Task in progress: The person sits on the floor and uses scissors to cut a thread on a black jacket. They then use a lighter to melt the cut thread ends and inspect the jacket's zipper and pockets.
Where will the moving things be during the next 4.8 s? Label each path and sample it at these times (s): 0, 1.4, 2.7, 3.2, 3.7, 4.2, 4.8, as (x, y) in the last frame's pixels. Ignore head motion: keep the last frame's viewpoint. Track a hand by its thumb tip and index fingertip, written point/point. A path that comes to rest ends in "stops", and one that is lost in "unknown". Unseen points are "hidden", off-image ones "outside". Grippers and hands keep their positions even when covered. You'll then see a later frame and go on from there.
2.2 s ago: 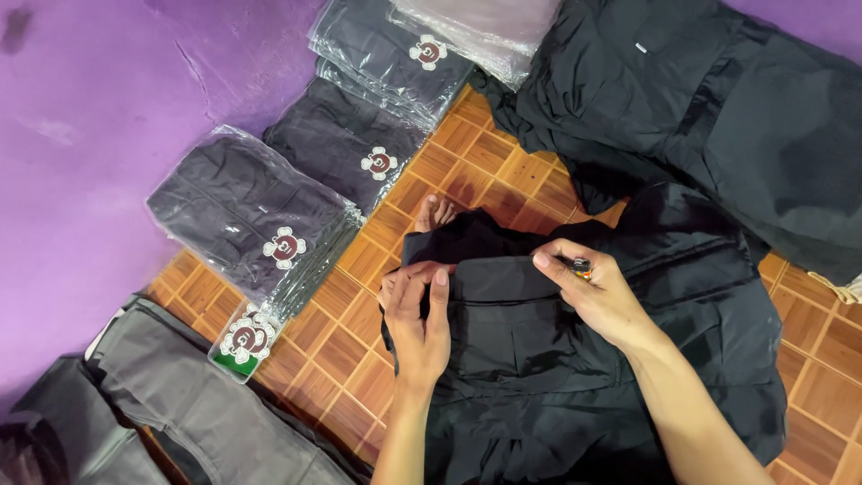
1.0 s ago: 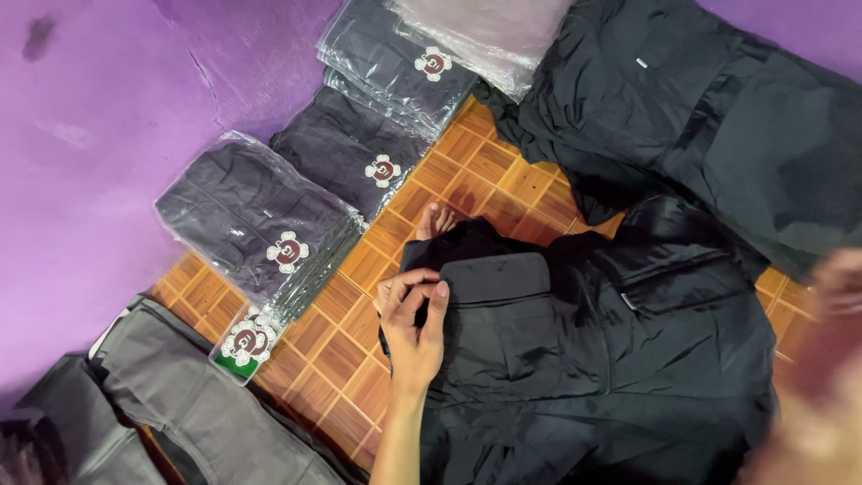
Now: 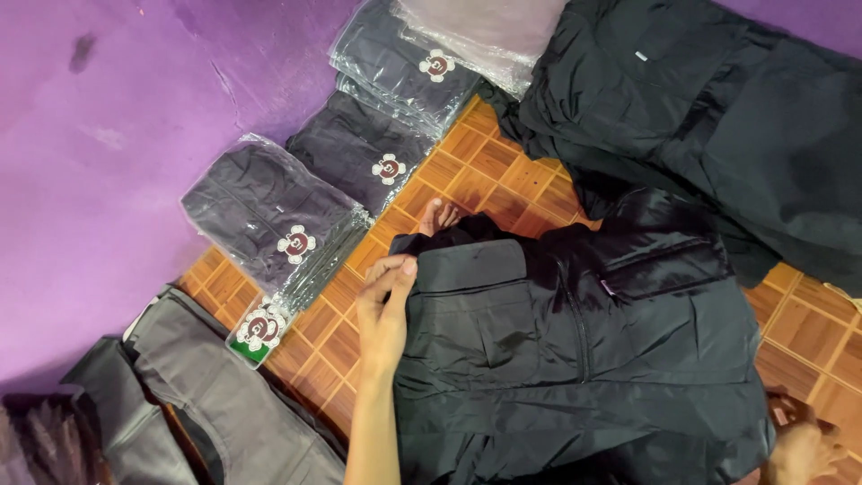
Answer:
black zip-up jacket: (582, 348) (535, 341) (542, 343) (535, 345) (532, 346) (539, 343) (555, 341)
left hand: (411, 263)/(427, 277) (449, 277)/(446, 268) (515, 284)/(516, 271) (510, 278)/(513, 274) (506, 276)/(507, 274) (505, 287)/(504, 283) (509, 292)/(508, 292)
right hand: (770, 398)/(775, 402) (541, 308)/(554, 287) (534, 284)/(529, 281) (529, 293)/(519, 289) (530, 293)/(515, 286) (778, 337)/(788, 337) (744, 446)/(768, 426)

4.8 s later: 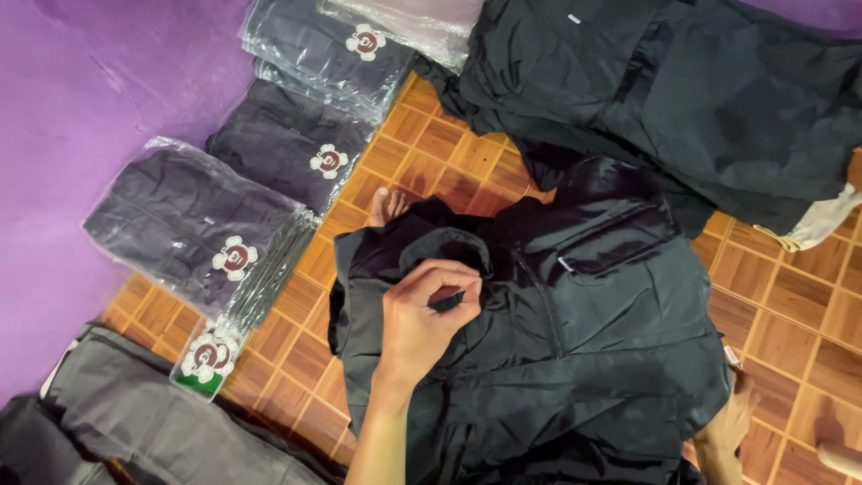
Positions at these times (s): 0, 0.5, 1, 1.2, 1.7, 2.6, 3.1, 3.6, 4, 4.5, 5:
black zip-up jacket: (532, 337) (522, 344) (520, 343) (536, 340) (542, 344) (544, 334) (542, 324) stops
black-handled scissors: hidden hidden (740, 417) (735, 427) (739, 447) (529, 343) (517, 333) stops
right hand: (704, 391)/(722, 368) (712, 373)/(726, 349) (715, 409)/(741, 411) (714, 438)/(734, 430) (716, 452)/(731, 471) (521, 355)/(537, 391) (509, 349)/(532, 378) (506, 345)/(537, 372) (507, 347)/(546, 374) (504, 342)/(542, 372) (505, 342)/(547, 366)

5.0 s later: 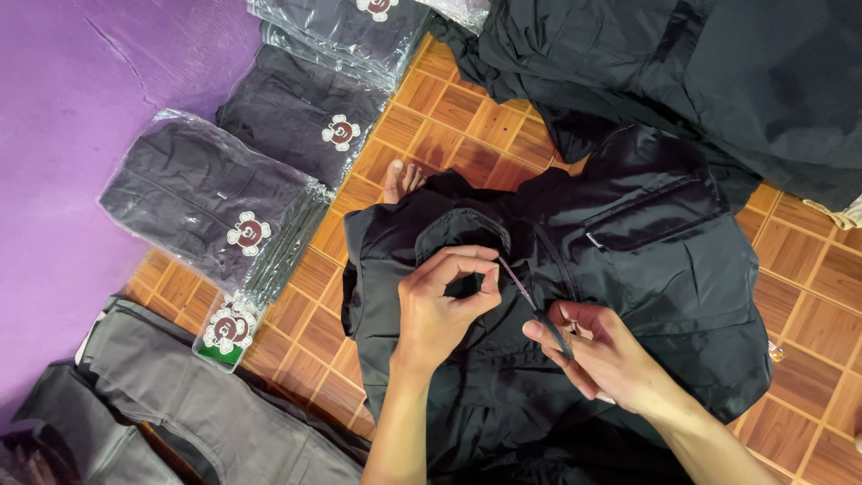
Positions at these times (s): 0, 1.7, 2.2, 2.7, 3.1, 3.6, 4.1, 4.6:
black zip-up jacket: (566, 296) (567, 317) (567, 317) (567, 317) (547, 321) (545, 312) (550, 307) (548, 299)
black-handled scissors: (539, 314) hidden hidden hidden hidden hidden hidden (839, 368)

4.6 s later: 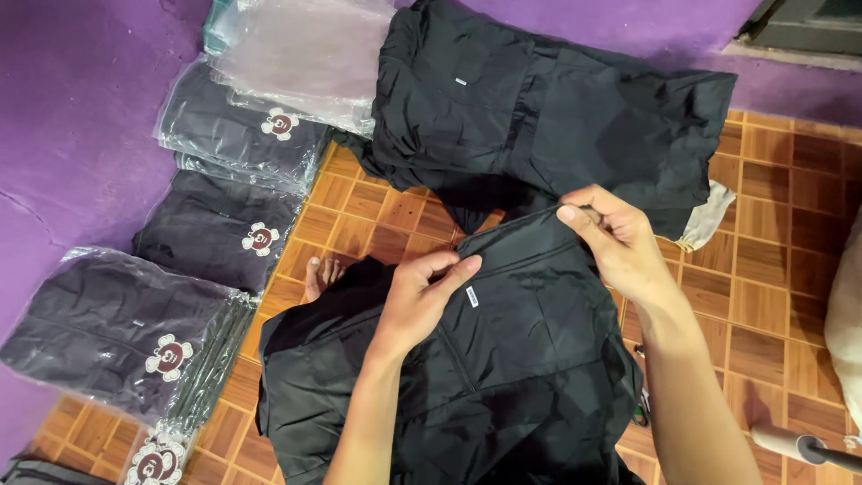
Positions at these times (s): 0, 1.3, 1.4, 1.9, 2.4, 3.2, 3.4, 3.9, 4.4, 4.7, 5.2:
black zip-up jacket: (465, 370) (461, 388) (461, 388) (461, 387) (459, 390) (458, 388) (462, 387) (467, 386) (470, 383) (471, 373) (514, 405)
left hand: (476, 262)/(468, 283) (469, 301)/(477, 295) (479, 310)/(477, 288) (493, 305)/(488, 296) (487, 298)/(470, 304) (479, 295)/(477, 282) (485, 301)/(499, 287) (459, 359)/(452, 346) (277, 362)/(264, 363) (226, 385)/(237, 387) outside
right hand: (568, 209)/(555, 213) (577, 287)/(573, 253) (576, 287)/(573, 254) (517, 326)/(520, 304) (520, 322)/(527, 334) (526, 311)/(525, 299) (554, 282)/(574, 254) (589, 292)/(569, 284) (522, 246)/(556, 243) (561, 212)/(592, 192) (700, 365)/(712, 372)

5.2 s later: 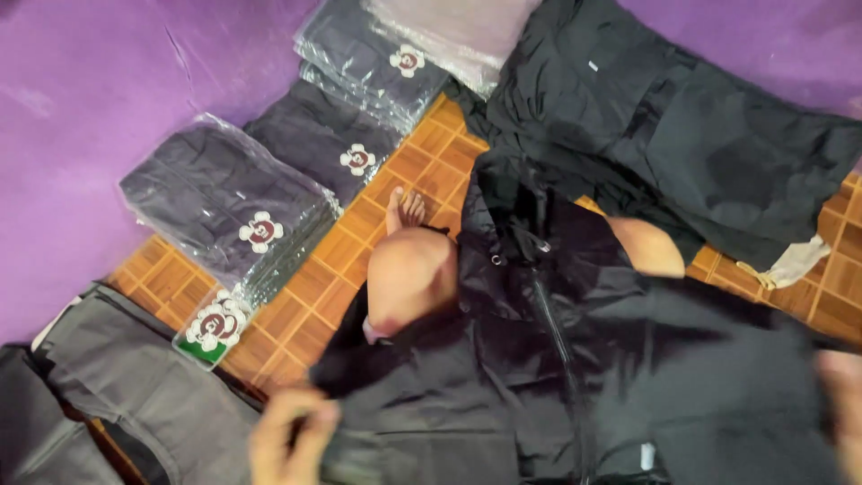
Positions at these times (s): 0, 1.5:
black zip-up jacket: (566, 370) (561, 341)
left hand: (334, 410)/(329, 411) (463, 271)/(441, 265)
right hand: (795, 360)/(800, 373) (685, 235)/(694, 235)

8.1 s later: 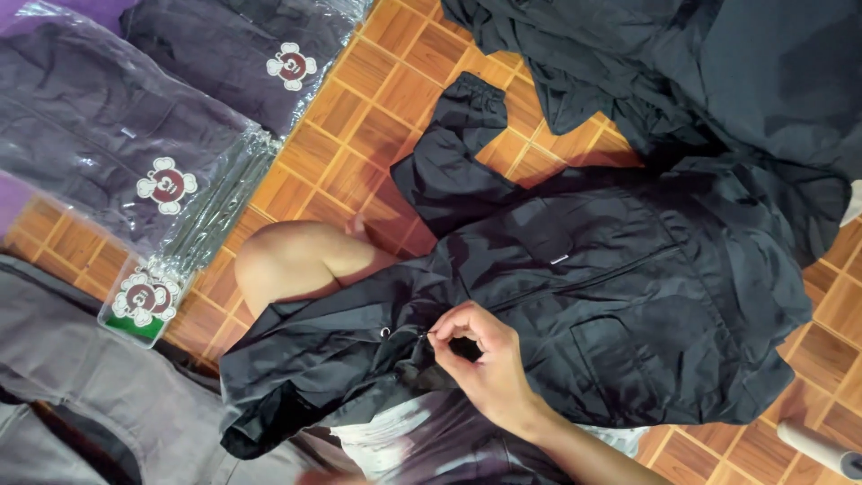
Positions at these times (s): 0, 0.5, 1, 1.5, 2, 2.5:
black zip-up jacket: (566, 296) (569, 293) (569, 291) (552, 291) (549, 295) (533, 293)
right hand: (432, 338)/(442, 343) (435, 344)/(437, 350) (484, 328)/(480, 328) (670, 252)/(680, 251) (602, 270)/(595, 257) (611, 246)/(610, 256)

